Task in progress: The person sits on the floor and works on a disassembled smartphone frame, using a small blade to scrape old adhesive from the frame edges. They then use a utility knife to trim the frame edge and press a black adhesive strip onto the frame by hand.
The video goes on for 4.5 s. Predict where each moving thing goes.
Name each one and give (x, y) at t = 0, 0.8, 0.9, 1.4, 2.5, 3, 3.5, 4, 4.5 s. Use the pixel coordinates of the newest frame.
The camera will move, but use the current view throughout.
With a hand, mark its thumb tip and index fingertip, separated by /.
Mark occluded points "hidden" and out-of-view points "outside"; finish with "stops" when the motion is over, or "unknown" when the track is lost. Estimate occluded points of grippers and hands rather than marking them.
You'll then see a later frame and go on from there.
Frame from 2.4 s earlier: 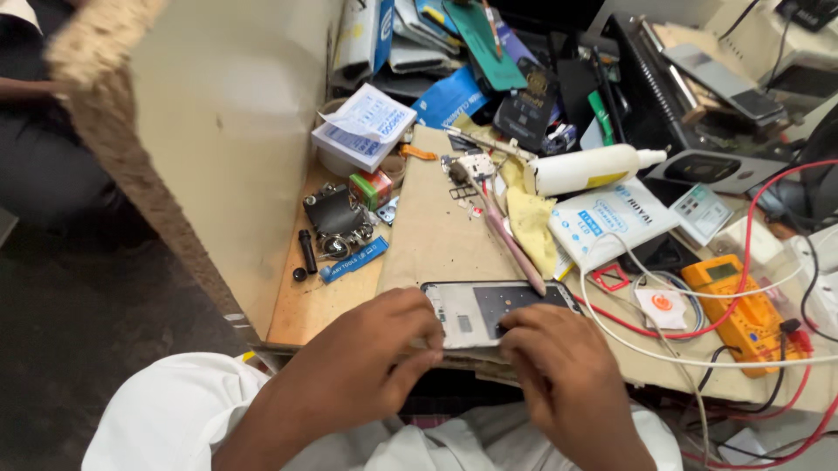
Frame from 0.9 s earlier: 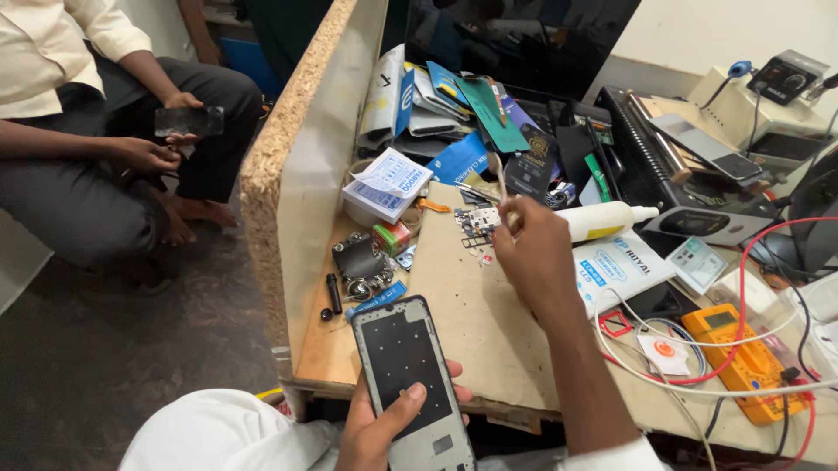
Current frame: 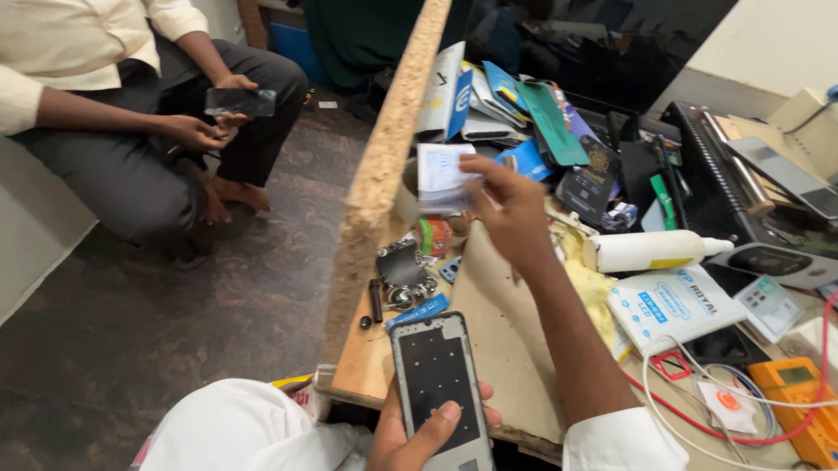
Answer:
smartphone frame: (443, 399) (431, 406) (432, 406) (457, 388) (415, 378) (428, 392) (443, 407) (452, 355) (461, 357)
pink toothbrush: (515, 268) (514, 220) stops
metal tweezers: (574, 228) (574, 228) (574, 228) (614, 210) (626, 390) (616, 374) (608, 362) stops
left hand: (450, 405)/(447, 354) (439, 402)/(439, 351) (443, 410)/(446, 352) (458, 374)/(459, 329) (478, 350)/(472, 332) (519, 385)/(503, 350) (506, 374)/(480, 324) (474, 349)/(424, 268) (487, 345)/(437, 268)
right hand: (475, 181)/(472, 162) (602, 284)/(609, 259) (587, 266)/(592, 239) (602, 232)/(591, 191) (550, 401)/(571, 387) (493, 400)/(504, 386) outside outside outside

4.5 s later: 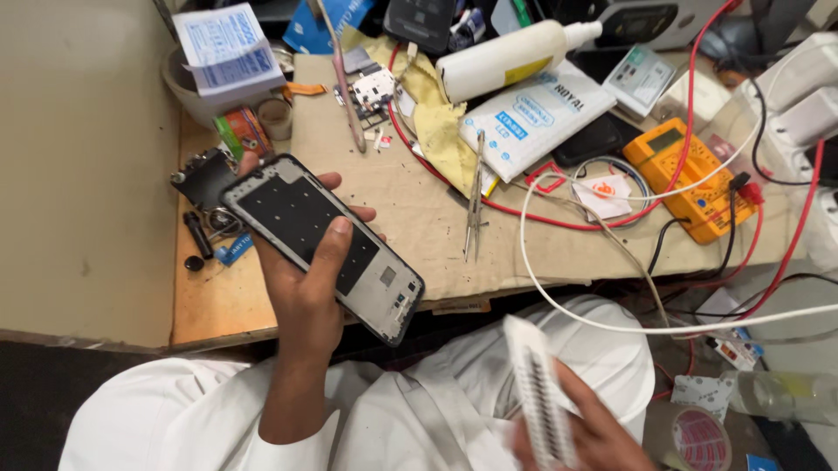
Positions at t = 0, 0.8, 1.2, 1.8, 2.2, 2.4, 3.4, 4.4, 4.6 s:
smartphone frame: (322, 249) (348, 248) (351, 249) (361, 250) (367, 260) (355, 262) (346, 252) (345, 264) (348, 268)
white utility knife: (540, 399) (522, 307) (524, 322) (589, 262) (547, 188) (522, 185) (526, 234) (495, 223) (535, 198)
left hand: (342, 226)/(256, 163) (360, 218)/(282, 155) (365, 220)/(287, 154) (366, 224)/(308, 149) (368, 243)/(347, 155) (358, 267)/(364, 178) (334, 268)/(354, 188) (342, 264)/(352, 183) (345, 268)/(354, 187)
right hand: (567, 461)/(560, 360) (537, 384)/(505, 340) (535, 360)/(495, 330) (587, 269)/(575, 207) (504, 185)/(488, 134) (473, 184)/(464, 176) (484, 240)/(480, 203) (445, 223)/(448, 198) (458, 201)/(468, 194)

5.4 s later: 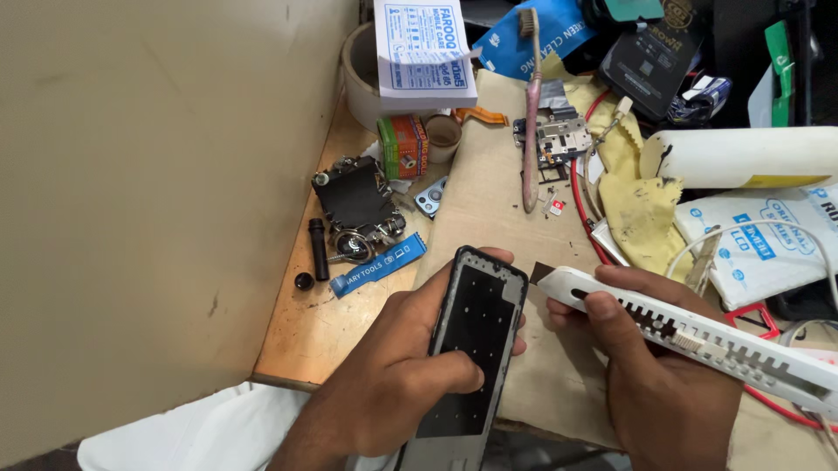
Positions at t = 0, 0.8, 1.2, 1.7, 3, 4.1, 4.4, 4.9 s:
smartphone frame: (469, 360) (472, 358) (472, 360) (475, 360) (487, 358) stops
white utility knife: (687, 338) (686, 350) (689, 344) (691, 338) (680, 383) (685, 395) (684, 415) (690, 429)
left hand: (464, 377)/(510, 267) (466, 376)/(510, 271) (469, 378)/(515, 278) (470, 377)/(515, 275) (475, 373)/(510, 279) (480, 371)/(511, 274) stops
right hand: (602, 299)/(601, 277) (592, 305)/(593, 288) (600, 304)/(600, 289) (610, 301)/(609, 280) (592, 320)/(613, 309) (594, 333)/(618, 324) (594, 343)/(612, 342) (603, 360)/(616, 359)

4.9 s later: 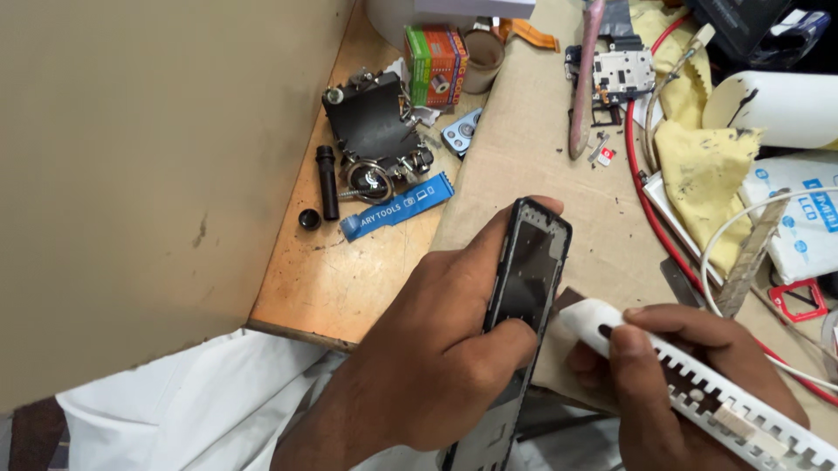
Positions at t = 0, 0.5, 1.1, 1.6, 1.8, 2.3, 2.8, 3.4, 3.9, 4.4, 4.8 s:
right hand: (631, 329)/(643, 328) (632, 325)/(653, 325) (630, 326)/(646, 321) (641, 324)/(657, 320) (640, 325)/(656, 320) (636, 326)/(652, 323) (630, 332)/(639, 324) (636, 326)/(650, 321) (630, 327)/(637, 320) (645, 323)/(659, 320) (635, 323)/(643, 320)

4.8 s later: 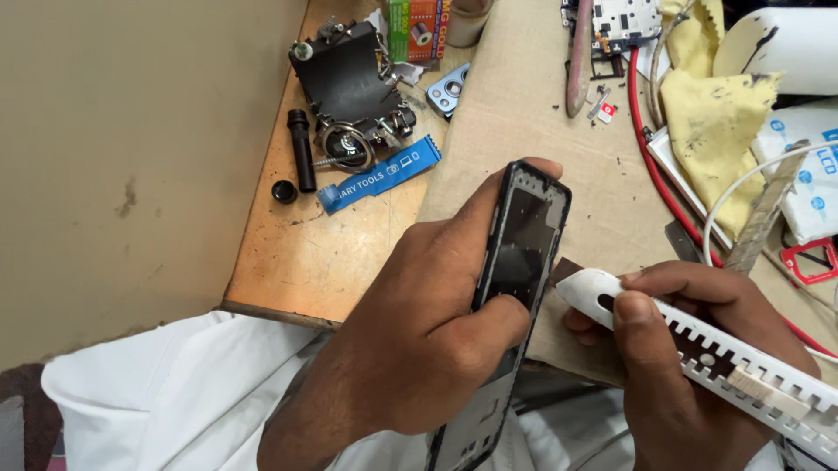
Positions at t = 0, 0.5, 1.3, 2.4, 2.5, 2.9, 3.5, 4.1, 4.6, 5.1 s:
smartphone frame: (507, 305) (507, 306) (504, 308) (484, 395) (474, 337) (502, 280) (551, 303) stops
white utility knife: (731, 368) (728, 372) (750, 359) hidden hidden hidden hidden hidden hidden hidden
small dark blade: (682, 241) (682, 241) (682, 241) (682, 241) (682, 241) (682, 241) (646, 259) (638, 301) (641, 302) (634, 295)
left hand: (503, 308)/(550, 175) (508, 303)/(551, 165) (505, 307)/(549, 166) (483, 398)/(500, 208) (479, 329)/(479, 161) (504, 234)/(474, 119) (564, 383)/(582, 286) (585, 367)/(593, 338) (591, 357)/(598, 326) (579, 361)/(583, 340)
right hand: (636, 289)/(645, 285) (628, 292)/(638, 287) (656, 292)/(660, 292) (536, 438)/(581, 344) (602, 335)/(621, 292) (652, 296)/(659, 244) (628, 272)/(652, 262) (631, 332)/(625, 307) (634, 326)/(633, 303) (626, 322)/(630, 295)

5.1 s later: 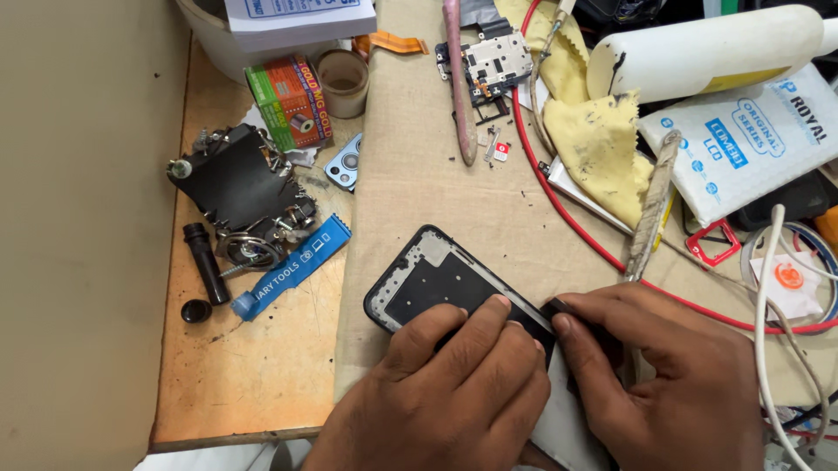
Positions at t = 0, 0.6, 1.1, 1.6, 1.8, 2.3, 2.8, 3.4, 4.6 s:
small dark blade: (560, 313) (561, 314) (554, 308) (539, 297) (543, 303) (535, 295) (537, 298) (525, 288) (524, 287)
left hand: (527, 388)/(528, 364) (519, 379)/(528, 362) (509, 391)/(524, 357) (516, 391)/(529, 354) (520, 394)/(530, 353) (516, 394)/(527, 357) (516, 392)/(527, 358) (524, 390)/(533, 357) (522, 401)/(528, 365)
right hand: (570, 328)/(567, 301) (563, 327)/(561, 303) (548, 318)/(550, 298) (545, 311)/(545, 289) (554, 319)/(549, 295) (549, 318)/(548, 295) (545, 309)/(546, 291) (542, 304)/(543, 282) (540, 301)/(540, 275)

